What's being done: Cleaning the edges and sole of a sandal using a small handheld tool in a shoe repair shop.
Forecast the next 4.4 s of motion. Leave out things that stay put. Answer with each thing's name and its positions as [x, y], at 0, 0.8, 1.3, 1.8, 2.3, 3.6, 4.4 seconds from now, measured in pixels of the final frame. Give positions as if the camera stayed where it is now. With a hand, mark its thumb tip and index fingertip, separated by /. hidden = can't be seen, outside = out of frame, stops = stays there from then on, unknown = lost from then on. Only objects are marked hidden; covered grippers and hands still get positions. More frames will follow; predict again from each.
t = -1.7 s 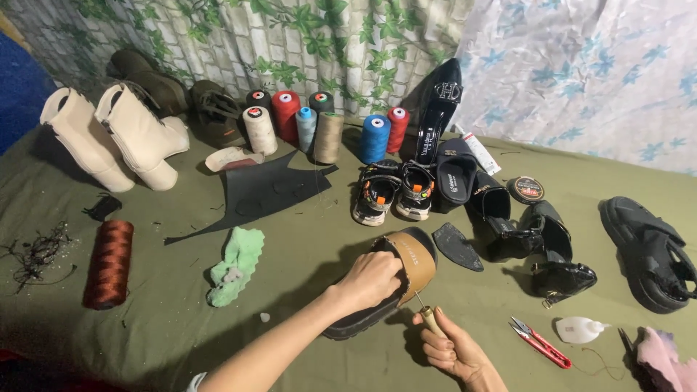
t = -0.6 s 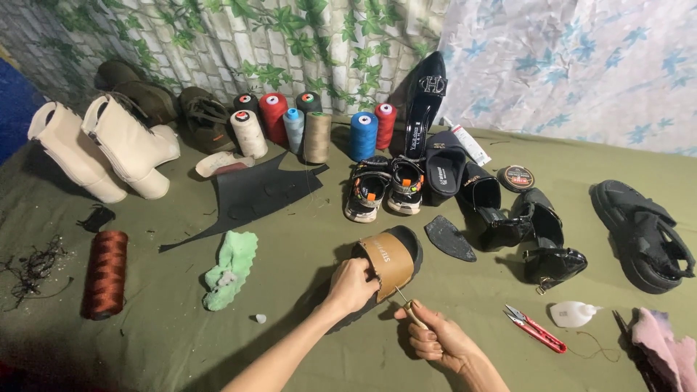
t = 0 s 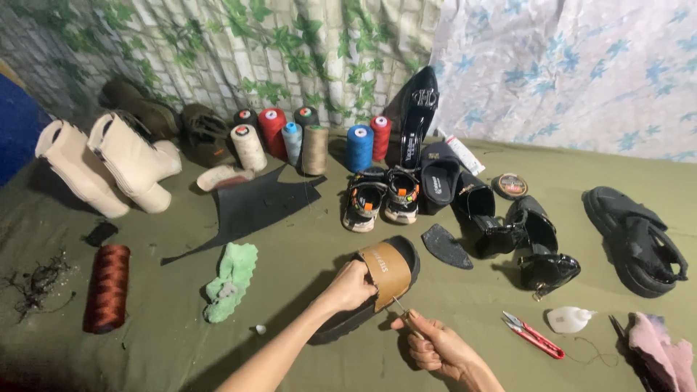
black slide sandal with tan strap: [370, 287] [369, 315] [369, 330] [367, 331] [382, 311] [402, 289] [383, 269]
wooden-handled awl: [412, 324] [430, 335] [430, 346] [432, 350] [435, 343] [444, 341] [421, 318]
left hand: [371, 288]/[361, 288] [382, 300]/[385, 291] [382, 307]/[371, 305] [376, 309]/[372, 310] [378, 302]/[379, 301] [406, 281]/[398, 289] [380, 270]/[388, 263]
right hand: [413, 313]/[392, 325] [424, 321]/[404, 344] [427, 332]/[404, 352] [431, 336]/[408, 359] [439, 329]/[417, 352] [446, 322]/[439, 352] [425, 306]/[402, 318]

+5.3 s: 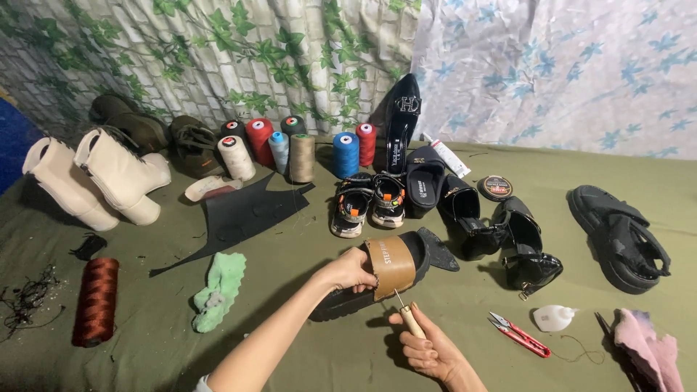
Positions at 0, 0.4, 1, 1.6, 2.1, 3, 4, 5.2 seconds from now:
left hand: [374, 283]/[369, 278] [372, 277]/[373, 276] [373, 285]/[366, 279] [343, 270]/[346, 265] [372, 278]/[363, 280] [375, 283]/[379, 277] [371, 277]/[380, 274] [374, 276]/[378, 273]

